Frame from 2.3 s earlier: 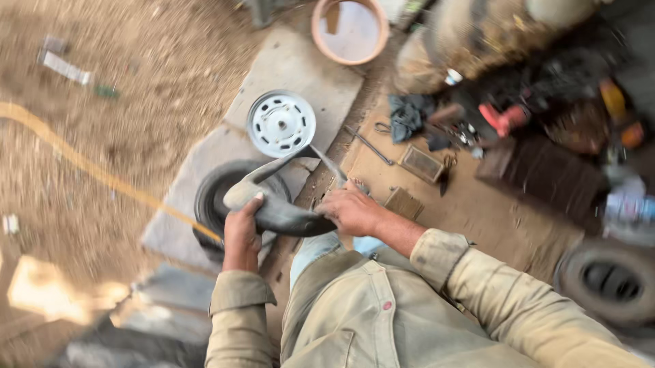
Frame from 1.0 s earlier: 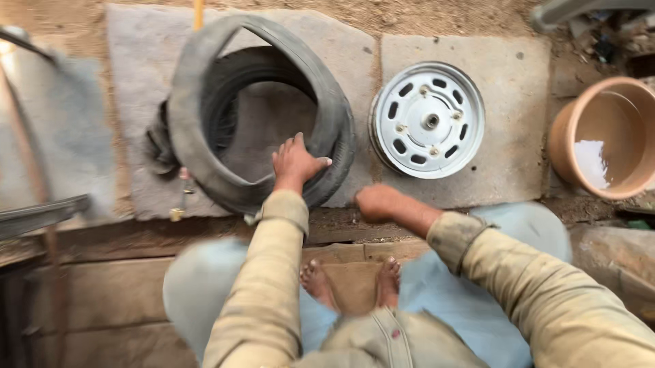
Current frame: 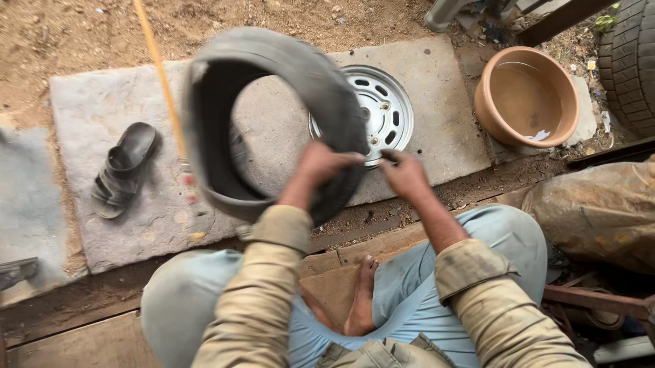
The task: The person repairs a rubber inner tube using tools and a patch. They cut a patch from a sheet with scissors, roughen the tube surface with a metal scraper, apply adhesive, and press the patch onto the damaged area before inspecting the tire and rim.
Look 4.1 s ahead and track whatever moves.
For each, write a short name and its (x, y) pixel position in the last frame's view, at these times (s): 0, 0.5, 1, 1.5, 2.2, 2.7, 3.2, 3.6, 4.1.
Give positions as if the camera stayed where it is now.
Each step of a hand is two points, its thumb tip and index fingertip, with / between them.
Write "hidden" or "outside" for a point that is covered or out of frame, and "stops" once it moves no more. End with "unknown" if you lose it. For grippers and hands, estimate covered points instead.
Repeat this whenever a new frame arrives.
grey rubber inner tube: (274, 121) (357, 121) (261, 165) (337, 141) (344, 147) (345, 145) (333, 151) (353, 155) (345, 136)
small black tire: (281, 138) (361, 127) (266, 165) (333, 145) (338, 152) stops
left hand: (359, 163)/(341, 153) (419, 188)/(404, 161) (349, 174)/(320, 163) (421, 185)/(391, 144) (298, 126)/(288, 124) (329, 131)/(315, 132) (374, 216)/(360, 198) (356, 192)/(338, 179) (360, 149)/(347, 143)
right hand: (379, 163)/(382, 152) (428, 179)/(428, 180) (347, 178)/(349, 168) (427, 168)/(410, 164) (497, 151)/(493, 143) (397, 98)/(397, 104) unknown

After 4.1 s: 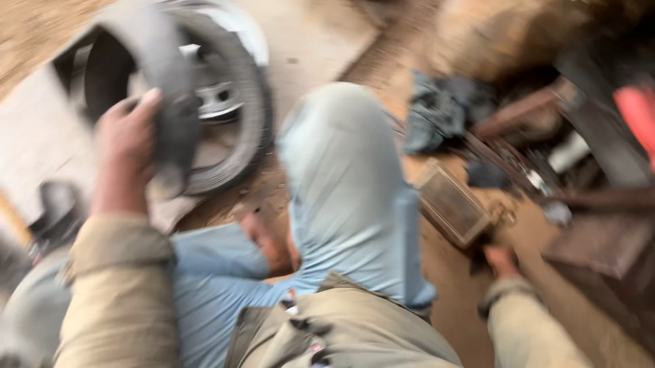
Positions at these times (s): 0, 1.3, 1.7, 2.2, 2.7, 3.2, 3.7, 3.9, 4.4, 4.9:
grey rubber inner tube: (133, 92) (138, 114) (146, 117) (134, 102) (107, 64) (103, 69) (110, 77) (113, 76) (46, 64) (73, 83)
large metal scissors: (491, 233) (174, 153) (222, 124) (207, 177) (127, 129) (117, 96) (132, 101) (127, 107) (98, 84) (104, 99)
left hand: (154, 96)/(154, 98) (163, 78)/(177, 79) (188, 79)/(205, 95) (201, 70)/(201, 75) (74, 28)/(96, 38) (96, 39)/(101, 38) (102, 46)/(121, 55) (100, 52)/(119, 72) (89, 55)/(116, 80) (70, 60)/(94, 64)
right hand: (477, 209)/(490, 213) (224, 140)/(217, 125) (249, 147)/(256, 155) (254, 187)/(251, 220) (165, 161)/(189, 184) (146, 118)/(178, 142) (170, 137)/(196, 144) (173, 151)/(194, 154) (143, 135)/(171, 135) (145, 149)/(183, 144)

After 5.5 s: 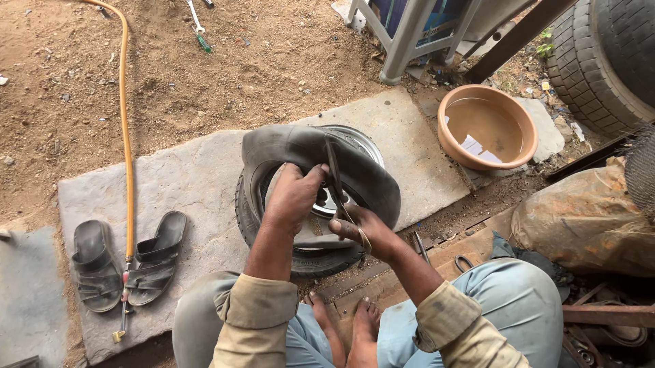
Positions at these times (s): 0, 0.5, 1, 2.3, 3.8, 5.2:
grey rubber inner tube: (319, 176) (309, 174) (291, 151) (302, 181) (280, 196) (304, 197)
large metal scissors: (338, 196) (340, 202) (348, 211) (355, 212) (323, 232) (342, 231)
left hand: (327, 165)/(331, 174) (325, 164)/(324, 180) (361, 159)/(349, 152) (347, 197)/(334, 195) (308, 213)/(303, 214) (326, 225)/(325, 222)
right hand: (332, 226)/(336, 227) (341, 239)/(349, 247) (338, 234)/(338, 244) (345, 228)/(343, 246) (321, 258)/(328, 261) (347, 264)/(358, 269)

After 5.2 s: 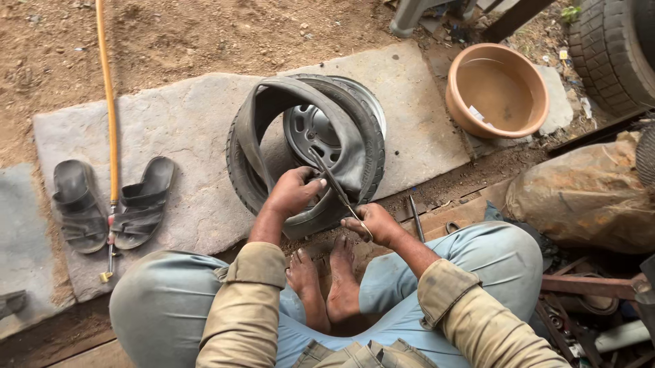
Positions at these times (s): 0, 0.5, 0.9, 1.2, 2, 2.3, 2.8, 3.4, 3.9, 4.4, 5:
grey rubber inner tube: (302, 151) (301, 153) (306, 158) (300, 157) (302, 156) (283, 153) (281, 167) (292, 156) (301, 122) (322, 134) (319, 138)
large metal scissors: (339, 190) (338, 192) (360, 174) (390, 138) (462, 150) (485, 154) (324, 116) (349, 86) (441, 126) (370, 180) (328, 210)
left hand: (323, 182)/(322, 179) (317, 177)/(321, 185) (323, 170)/(327, 176) (365, 170)/(365, 176) (268, 182)/(253, 178) (252, 178)/(238, 173) (249, 185)/(222, 203) (237, 184)/(233, 190) (208, 85)/(213, 76) (273, 175)/(252, 185) (276, 176)/(278, 174)
right hand: (341, 223)/(351, 229) (341, 224)/(351, 229) (348, 203)/(349, 206) (376, 178)/(374, 175) (525, 251)/(538, 253) (474, 177)/(497, 176) (328, 145)/(343, 137) (335, 125)/(342, 117) (396, 162)/(407, 161) (354, 191)/(366, 194) (339, 223)/(341, 240)

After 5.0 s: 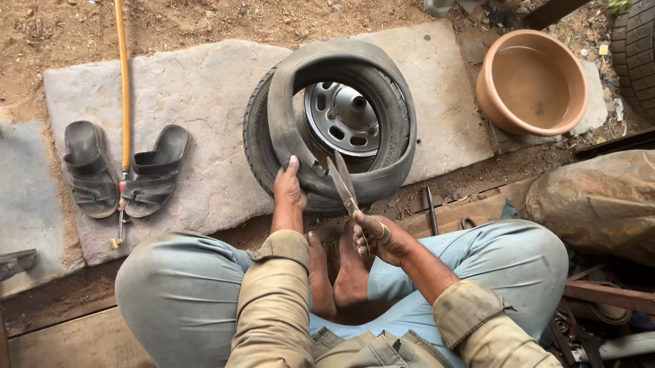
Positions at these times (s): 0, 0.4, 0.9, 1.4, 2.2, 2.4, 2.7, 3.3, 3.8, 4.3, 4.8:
grey rubber inner tube: (343, 123) (347, 121) (352, 124) (354, 125) (357, 130) (355, 141) (362, 138) (368, 145) (367, 156) (430, 40) (337, 119)
large metal scissors: (348, 199) (339, 198) (335, 178) (336, 180) (336, 186) (336, 198) (350, 184) (353, 187) (371, 184) (436, 144) (335, 207)
left hand: (294, 158)/(296, 156) (299, 159)/(301, 157) (311, 166)/(316, 162) (313, 167)/(316, 165) (319, 174)/(327, 178) (318, 168)/(325, 172) (330, 173)/(336, 179) (335, 182)/(341, 190) (361, 115)/(358, 120) outside (293, 163)/(292, 177)
right hand: (358, 215)/(358, 232) (351, 208)/(348, 232) (351, 176)/(330, 207) (352, 180)/(330, 207) (335, 198)/(341, 208) (334, 210)/(336, 220) (358, 188)/(343, 213) (357, 191)/(349, 214) (367, 200)/(370, 211) (431, 151)/(425, 148) (329, 214)/(335, 225)

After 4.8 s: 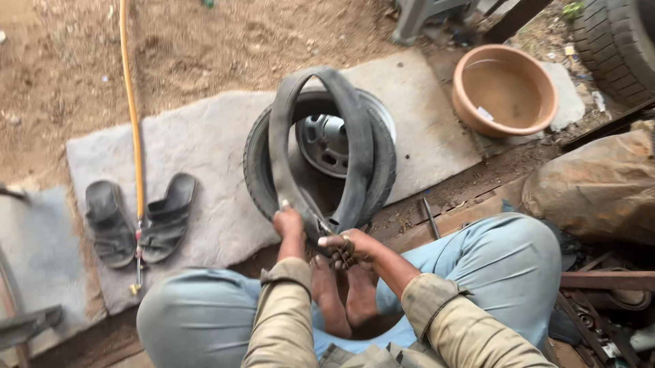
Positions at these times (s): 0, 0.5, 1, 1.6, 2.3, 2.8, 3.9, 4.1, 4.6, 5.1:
grey rubber inner tube: (320, 151) (324, 150) (323, 151) (321, 153) (316, 159) (316, 166) (323, 189) (327, 190) (327, 192) (330, 199)
large metal scissors: (327, 233) (320, 217) (321, 212) (321, 209) (321, 209) (318, 210) (327, 221) (331, 213) (332, 206) (335, 199)
left hand: (286, 198)/(287, 212) (297, 199)/(298, 213) (306, 202)/(305, 213) (307, 206)/(307, 214) (311, 212)/(309, 220) (317, 221)/(312, 229) (304, 196)/(311, 209) (311, 197)/(320, 210) (314, 197)/(321, 210) (321, 202)/(325, 212)
right hand: (323, 241)/(331, 250) (322, 225)/(325, 240) (323, 220)/(325, 238) (324, 214)/(324, 228) (322, 218)/(327, 231) (318, 217)/(325, 229) (325, 235)/(334, 247) (330, 222)/(334, 240) (332, 215)/(332, 231) (339, 208)/(337, 227)

